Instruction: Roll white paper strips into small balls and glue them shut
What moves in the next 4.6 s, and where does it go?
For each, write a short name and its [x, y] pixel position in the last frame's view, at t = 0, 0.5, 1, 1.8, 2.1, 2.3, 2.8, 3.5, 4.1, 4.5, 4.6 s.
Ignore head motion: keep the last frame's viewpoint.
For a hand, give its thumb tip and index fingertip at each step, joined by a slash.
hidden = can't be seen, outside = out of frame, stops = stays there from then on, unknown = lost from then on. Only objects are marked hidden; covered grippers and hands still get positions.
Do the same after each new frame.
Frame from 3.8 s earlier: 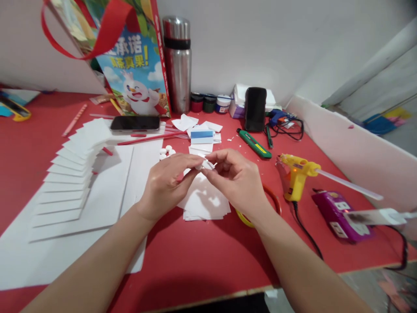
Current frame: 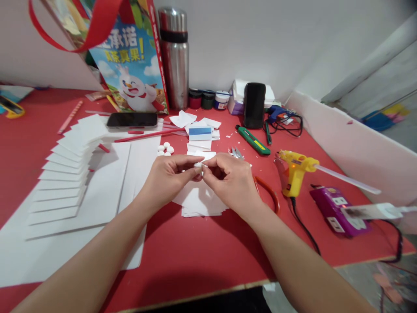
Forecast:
small rolled white paper ball: [199, 166] [199, 166] [199, 168] [198, 161] [193, 156] stops
yellow hot glue gun: [297, 168] [297, 168] [297, 168] [297, 168] [297, 168] [297, 168] [320, 154] [245, 168] [238, 169] stops
left hand: [205, 169]/[207, 159] [201, 170]/[205, 163] [204, 171]/[208, 167] [203, 164]/[200, 159] [196, 159]/[194, 155] [198, 160]/[197, 156] [195, 158]/[193, 155] stops
right hand: [206, 167]/[205, 172] [205, 168]/[201, 174] [202, 166]/[205, 176] [206, 164]/[214, 177] [281, 208]/[301, 228] [293, 188]/[301, 188] [293, 164]/[295, 162] [229, 176]/[229, 187] [225, 179]/[226, 191] stops

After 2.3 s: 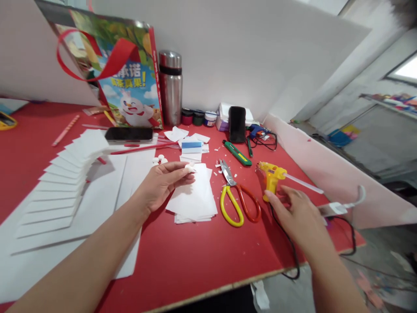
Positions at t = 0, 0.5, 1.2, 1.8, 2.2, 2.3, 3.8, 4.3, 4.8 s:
yellow hot glue gun: [272, 175] [281, 165] [230, 177] [224, 178] [224, 178] [224, 178] hidden [274, 186] [272, 183]
right hand: [269, 194]/[276, 194] [264, 173]/[266, 171] [216, 184]/[216, 193] [213, 186]/[215, 197] stops

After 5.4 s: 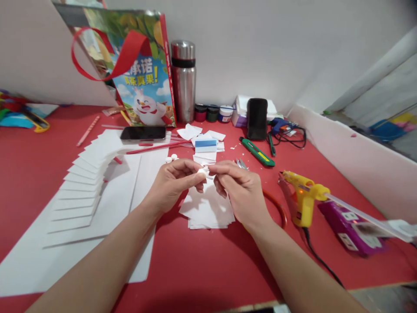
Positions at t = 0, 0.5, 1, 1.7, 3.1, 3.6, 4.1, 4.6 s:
left hand: [205, 176]/[203, 174] [206, 177]/[205, 176] [208, 180]/[206, 179] [208, 180]/[207, 179] [204, 173]/[205, 166] [209, 182]/[210, 167] [205, 176]/[209, 168] [207, 179]/[207, 175]
right hand: [221, 178]/[209, 173] [223, 179]/[207, 171] [225, 180]/[206, 177] [223, 181]/[206, 180] [230, 172]/[219, 169] [209, 176]/[216, 173] [215, 174]/[214, 177] [213, 177]/[214, 183]

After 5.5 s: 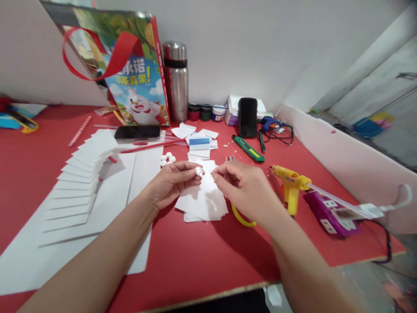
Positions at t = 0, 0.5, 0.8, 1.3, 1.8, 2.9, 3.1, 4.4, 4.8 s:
small rolled white paper ball: [199, 171] [199, 172] [198, 170] [194, 164] [194, 163] [194, 163] [194, 163] [193, 162] [196, 165]
yellow hot glue gun: [291, 183] [291, 183] [288, 179] [239, 166] [235, 174] [236, 176] [236, 176] [305, 184] [291, 182]
left hand: [199, 173]/[199, 167] [198, 173]/[199, 167] [197, 172]/[198, 164] [193, 166]/[192, 160] [193, 164]/[193, 159] [193, 166]/[192, 160] [193, 165]/[192, 160] [192, 166]/[193, 157] [194, 169]/[196, 160]
right hand: [217, 178]/[217, 186] [290, 198]/[295, 203] [279, 184]/[285, 200] [230, 178]/[234, 196] [225, 185]/[230, 200] [224, 185]/[229, 203] [224, 185]/[230, 204] [292, 186]/[298, 198] [275, 183]/[294, 199]

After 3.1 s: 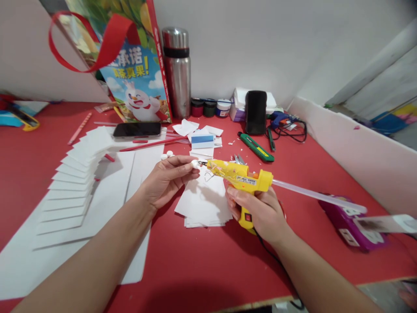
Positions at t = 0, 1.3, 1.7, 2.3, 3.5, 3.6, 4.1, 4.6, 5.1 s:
small rolled white paper ball: [195, 164] [195, 163] [198, 167] [202, 173] [198, 171] stops
yellow hot glue gun: [243, 182] [323, 190] [306, 185] stops
left hand: [195, 167]/[194, 160] [194, 167]/[195, 157] [195, 171]/[198, 160] [199, 177]/[204, 166] [197, 175]/[199, 168] [197, 175]/[200, 168] [196, 176]/[201, 170] [196, 176]/[198, 168] [197, 176]/[198, 168]
right hand: [229, 190]/[235, 211] [307, 190]/[314, 205] [286, 186]/[309, 205] [300, 249]/[292, 215] [219, 176]/[200, 168] [219, 176]/[200, 168] [217, 179]/[200, 174] [221, 176]/[202, 171] [221, 178]/[200, 172]

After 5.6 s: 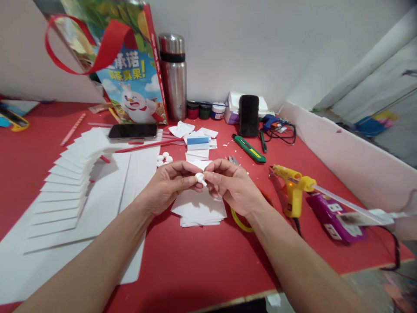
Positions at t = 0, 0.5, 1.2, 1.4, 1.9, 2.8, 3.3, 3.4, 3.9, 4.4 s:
left hand: [199, 179]/[200, 173] [201, 180]/[201, 173] [201, 179]/[206, 166] [201, 175]/[203, 169] [202, 175]/[201, 174] [199, 173]/[201, 170] [202, 175]/[203, 173] [202, 175]/[203, 174] [200, 175]/[203, 175] [205, 179]/[209, 171]
right hand: [206, 175]/[211, 174] [205, 175]/[210, 175] [202, 174]/[204, 173] [202, 173]/[202, 171] [202, 175]/[199, 172] [202, 175]/[202, 169] [202, 177]/[204, 174] [202, 177]/[204, 174] [203, 176]/[205, 175] [203, 174]/[207, 174]

